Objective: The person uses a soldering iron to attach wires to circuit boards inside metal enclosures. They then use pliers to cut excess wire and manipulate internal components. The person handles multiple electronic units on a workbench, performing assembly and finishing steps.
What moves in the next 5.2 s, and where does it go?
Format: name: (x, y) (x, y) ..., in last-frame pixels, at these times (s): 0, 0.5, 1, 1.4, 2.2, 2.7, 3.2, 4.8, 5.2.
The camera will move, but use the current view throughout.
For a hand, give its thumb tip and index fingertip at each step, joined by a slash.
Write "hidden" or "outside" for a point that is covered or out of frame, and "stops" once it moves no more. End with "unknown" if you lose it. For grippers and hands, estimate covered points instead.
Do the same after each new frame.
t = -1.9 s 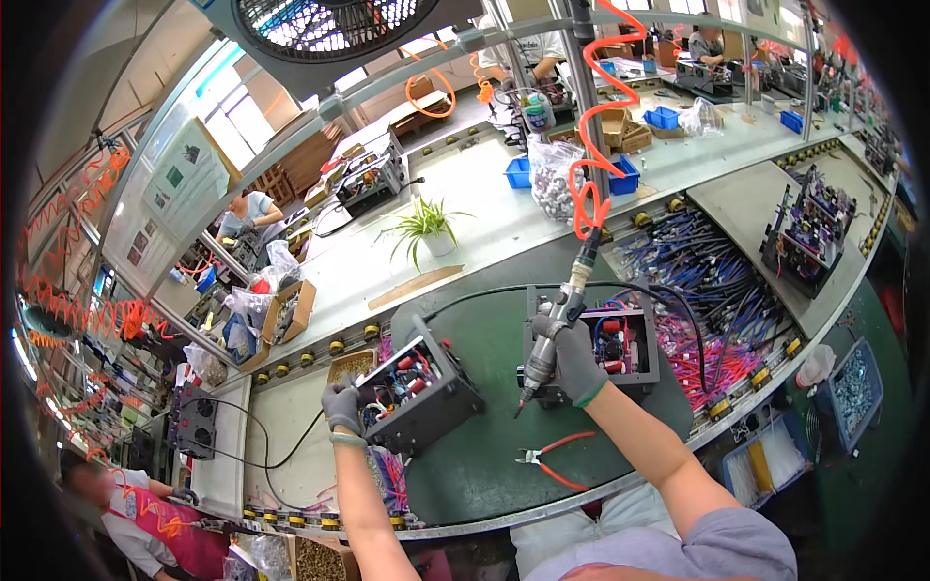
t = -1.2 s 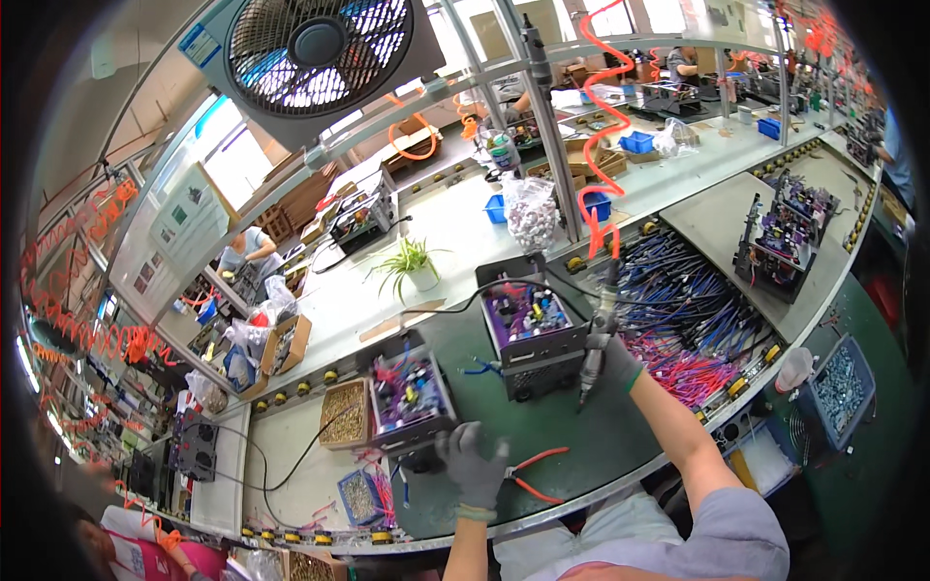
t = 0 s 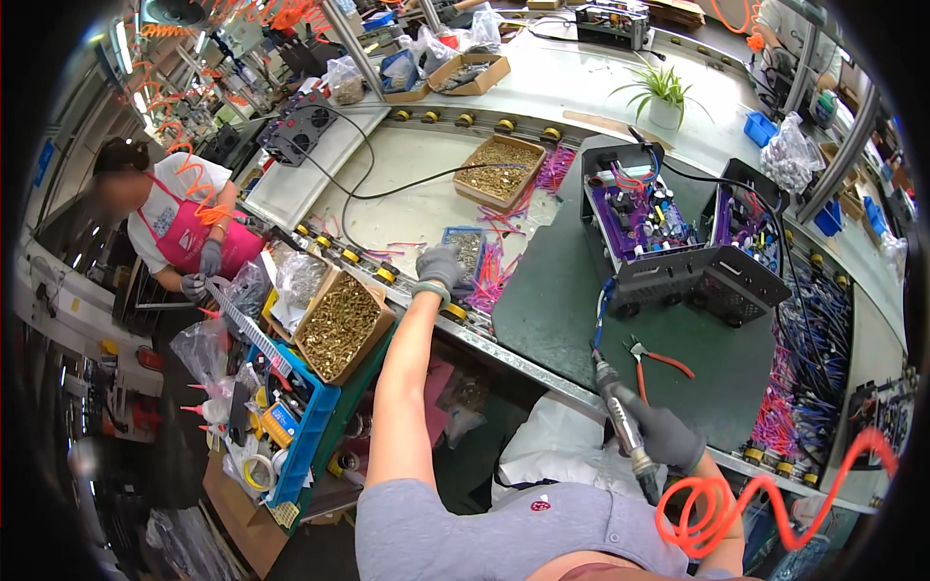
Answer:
silver pneumatic screwdriver: (622, 421) (618, 422) (673, 437) (678, 437) (649, 447) (651, 439) (651, 414) (663, 383) (643, 387)
left hand: (462, 259)/(455, 251) (444, 249)/(444, 250) (584, 356)/(587, 350) (643, 355)/(639, 350) (611, 334)/(615, 343) (620, 330)/(618, 342) (592, 270)/(604, 285) (602, 239)/(620, 247) (596, 239)/(615, 245)
right hand: (624, 438)/(618, 388) (615, 410)/(607, 385) (677, 438)/(673, 411) (701, 423)/(678, 409) (645, 462)/(643, 413) (646, 456)/(650, 405) (641, 419)/(632, 373) (639, 381)/(642, 348) (630, 375)/(624, 358)

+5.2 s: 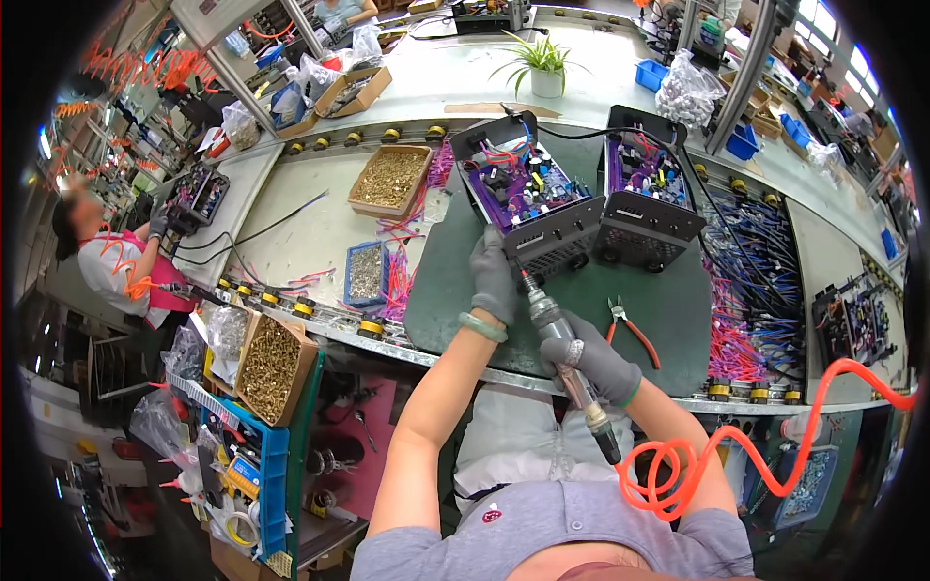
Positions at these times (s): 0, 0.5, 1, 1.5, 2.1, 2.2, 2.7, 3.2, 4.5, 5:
silver pneumatic screwdriver: (567, 357) (604, 417) (608, 418) (599, 418) (590, 418) (589, 418) (592, 414) (582, 395) (583, 330) (609, 397)
black electronic unit with power cord: (529, 192) (491, 191) (488, 198) stops
left hand: (488, 223)/(511, 224) (426, 204)/(445, 202) (442, 267)/(432, 251) (553, 316)/(560, 319) (517, 317)/(529, 314) (514, 317)/(526, 324) (533, 318)/(531, 329) (522, 302)/(525, 318) (536, 197)/(527, 161) (542, 324)/(536, 316)
right hand: (546, 349)/(542, 333) (589, 410)/(584, 402) (594, 400)/(588, 398) (587, 429)/(579, 401) (575, 430)/(564, 393) (573, 434)/(559, 399) (587, 426)/(563, 401) (559, 418)/(558, 367) (570, 314)/(562, 312) (602, 414)/(596, 386)

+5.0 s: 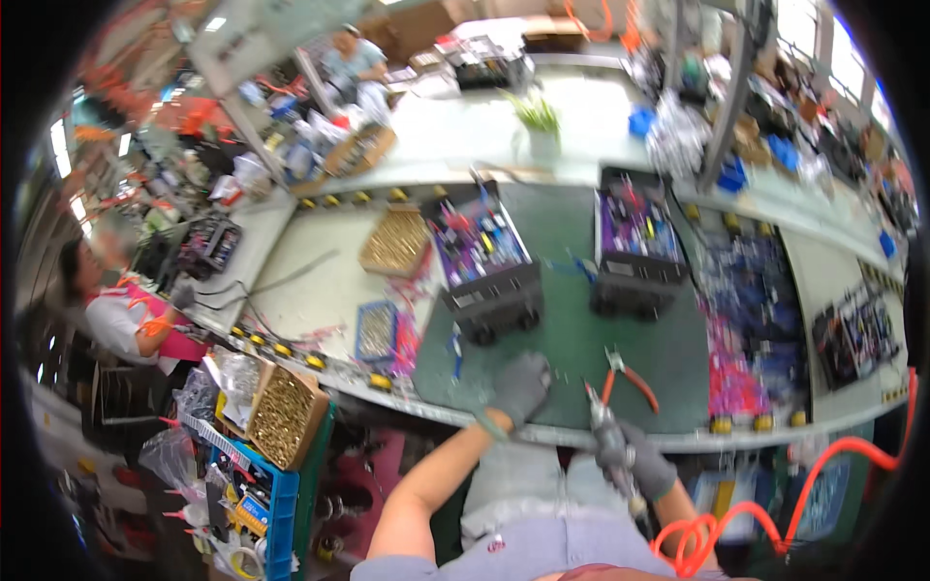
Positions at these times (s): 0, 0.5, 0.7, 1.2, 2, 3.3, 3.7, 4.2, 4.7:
silver pneumatic screwdriver: (610, 442) (596, 449) (601, 451) (622, 450) (642, 449) (653, 426) (634, 397) (627, 397) (618, 395)
left hand: (546, 375)/(540, 367) (535, 353)/(542, 348) (548, 354)/(556, 359) (589, 348)/(591, 364) (594, 341)/(596, 358) (598, 275)/(606, 268) (591, 256)/(603, 256) (596, 249)/(606, 260) (596, 247)/(611, 257)
right hand: (603, 458)/(598, 432) (587, 461)/(580, 435) (594, 461)/(584, 436) (601, 461)/(610, 420) (636, 434)/(610, 430) (647, 426)/(637, 402) (627, 382)/(619, 371) (621, 375)/(614, 370) (607, 371)/(607, 363)

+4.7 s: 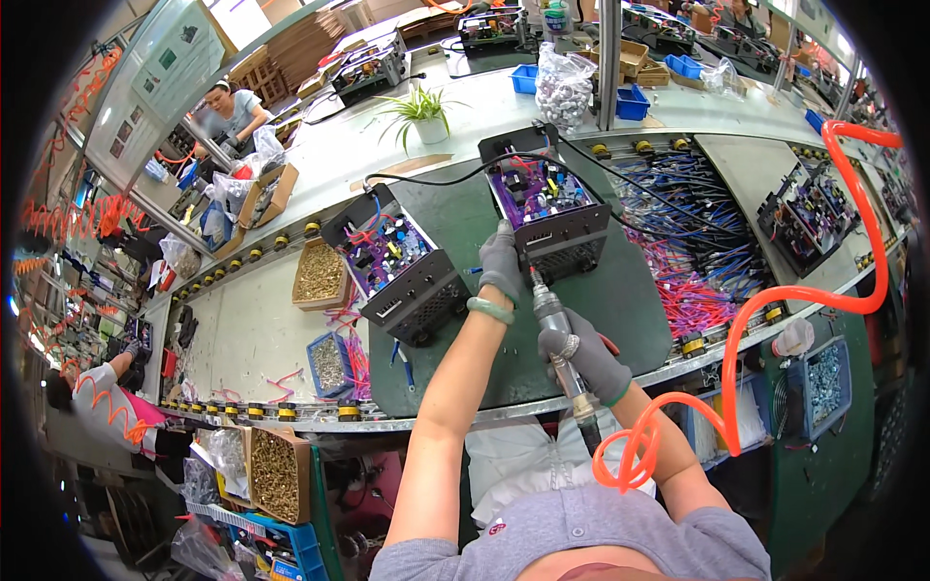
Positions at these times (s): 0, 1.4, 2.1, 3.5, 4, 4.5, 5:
silver pneumatic screwdriver: (564, 353) (591, 371) (596, 401) (631, 326) (629, 319) (722, 355) (821, 354)
left hand: (500, 218)/(518, 222) (500, 247)/(518, 249) (484, 330)/(488, 329) (597, 211)/(583, 192) (591, 213)/(575, 204) (501, 360)/(497, 340) (515, 354)/(508, 352)
right hand: (542, 335)/(543, 326) (581, 379)/(567, 360) (580, 413)/(569, 390) (619, 313)/(610, 302) (627, 296)/(610, 308) (725, 352)/(715, 340) (814, 344)/(815, 337)

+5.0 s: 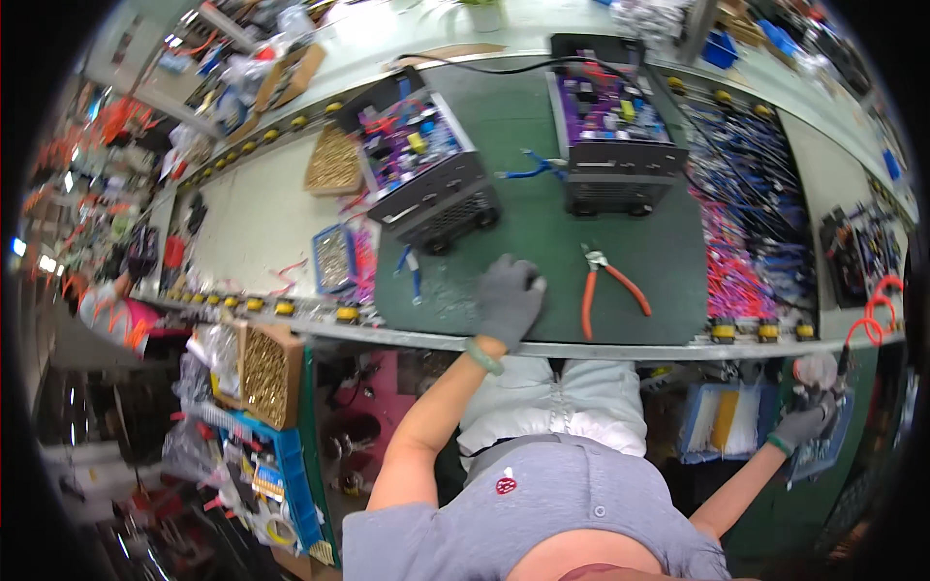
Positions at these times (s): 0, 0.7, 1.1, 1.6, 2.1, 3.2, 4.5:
orange-handled cutting pliers: (604, 282) (672, 243) (705, 224) (561, 203) hidden hidden (650, 307)
left hand: (541, 280)/(534, 275) (325, 269)/(324, 270) (363, 307)/(354, 295) (371, 304)/(357, 291) (368, 299)/(360, 288) (364, 303)/(362, 300) (401, 289)/(386, 270)
right hand: (828, 394)/(832, 386) (664, 256)/(697, 227) (692, 232)/(702, 210) (559, 226)/(569, 190) (612, 170)/(611, 151) (659, 198)/(658, 185) (626, 320)/(633, 300)

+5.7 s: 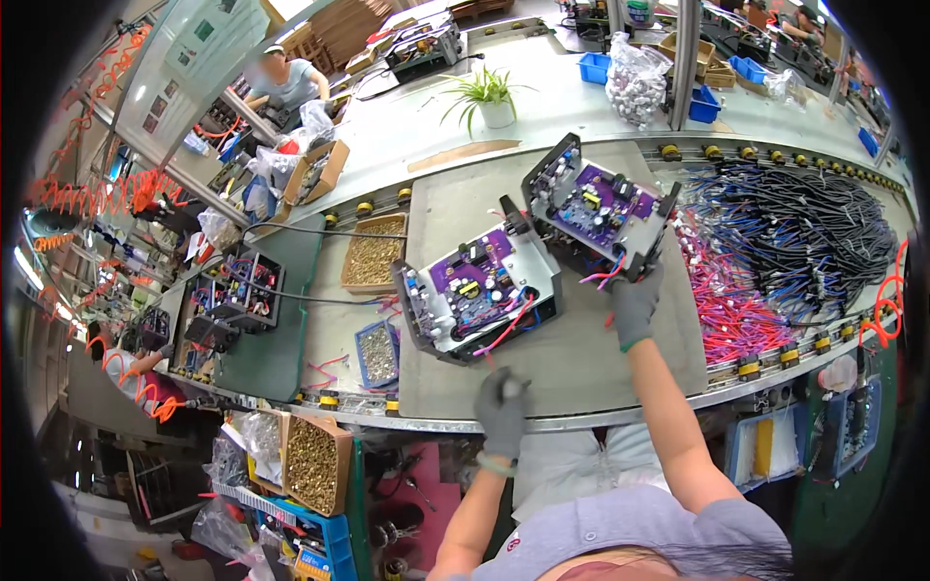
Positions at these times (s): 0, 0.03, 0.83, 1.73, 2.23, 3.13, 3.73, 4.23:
orange-handled cutting pliers: hidden hidden hidden (682, 366) (614, 374) (595, 375) (602, 412) (731, 344)
open electronic unit with purple circuit board: (477, 288) (477, 288) (445, 298) (573, 291) stops
open electronic unit with purple circuit board: (602, 209) (604, 208) (628, 252) (733, 252) stops
left hand: (516, 377)/(498, 361) (499, 391)/(478, 375) (426, 360)/(426, 352) (532, 369)/(509, 360) (566, 353)/(548, 358) (559, 360)/(549, 362) (569, 375)/(578, 380) (689, 343)/(689, 323)
right hand: (614, 273)/(639, 254) (614, 269)/(639, 251) (668, 299)/(674, 271) (671, 372)/(678, 356) (614, 394)/(624, 360) (587, 394)/(597, 370) (599, 402)/(588, 409) (727, 362)/(738, 343)

